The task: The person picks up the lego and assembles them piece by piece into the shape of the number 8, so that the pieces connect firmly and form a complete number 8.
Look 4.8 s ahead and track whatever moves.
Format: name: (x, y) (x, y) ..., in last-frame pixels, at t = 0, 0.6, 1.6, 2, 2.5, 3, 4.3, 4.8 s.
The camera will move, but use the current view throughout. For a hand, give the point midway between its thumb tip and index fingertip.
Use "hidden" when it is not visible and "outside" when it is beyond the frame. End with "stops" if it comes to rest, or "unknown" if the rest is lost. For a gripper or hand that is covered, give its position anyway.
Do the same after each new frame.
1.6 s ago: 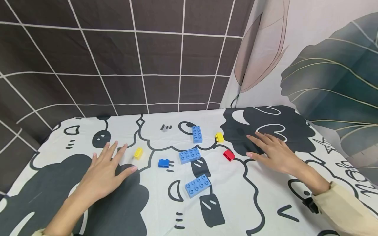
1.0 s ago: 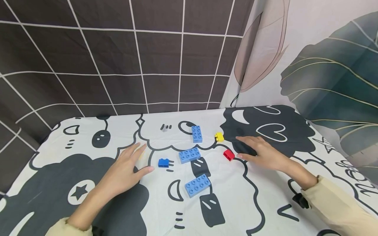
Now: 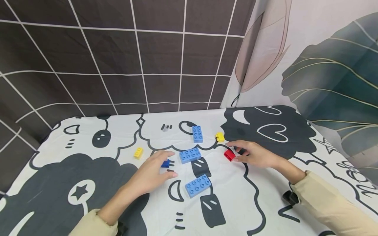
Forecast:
small red brick: (229, 155) (229, 155) (229, 155) (230, 155) (229, 155) (229, 155) (220, 160) (214, 167)
left hand: (178, 164) (190, 176) (195, 190) (194, 190) (190, 181) stops
right hand: (234, 154) (233, 154) (231, 156) (231, 156) (231, 156) (233, 157) (223, 162) (216, 169)

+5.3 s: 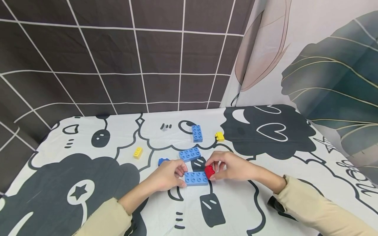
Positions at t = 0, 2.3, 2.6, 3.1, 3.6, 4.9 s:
right hand: (211, 174) (204, 179) (205, 177) (208, 177) stops

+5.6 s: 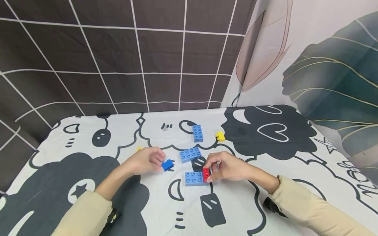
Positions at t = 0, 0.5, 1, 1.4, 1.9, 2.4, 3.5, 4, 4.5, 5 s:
small dark blue brick: (167, 165) (169, 166) (169, 167) (170, 165) (180, 172) (185, 175) (188, 174) stops
left hand: (164, 164) (170, 166) (170, 167) (171, 167) (183, 173) (188, 176) (193, 177) stops

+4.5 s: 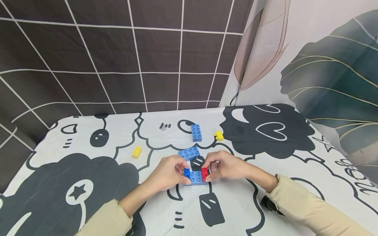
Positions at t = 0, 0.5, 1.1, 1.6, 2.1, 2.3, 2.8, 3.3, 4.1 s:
left hand: (191, 177) (192, 178) (192, 177) (183, 159) (183, 156) (184, 156) (185, 157) (184, 158) (183, 161)

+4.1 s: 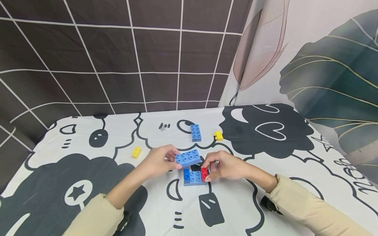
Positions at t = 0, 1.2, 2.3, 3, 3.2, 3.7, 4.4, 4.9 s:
light blue 2x4 brick: (188, 159) (195, 170) stops
left hand: (182, 161) (190, 173) stops
right hand: (206, 177) (205, 173) (209, 173) (210, 169) (214, 160) (221, 143) (220, 136) (219, 136)

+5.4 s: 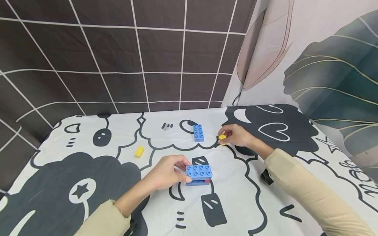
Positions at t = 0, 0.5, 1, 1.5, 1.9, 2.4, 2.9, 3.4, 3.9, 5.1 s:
small yellow brick: (222, 137) (223, 141) (223, 146) (220, 151) (216, 158) (210, 166) stops
left hand: (193, 175) (193, 175) (193, 175) (193, 175) (193, 175) (193, 175) (193, 175) (193, 175) (193, 175) (170, 160)
right hand: (223, 139) (224, 143) (224, 149) (222, 153) (220, 159) (214, 167) stops

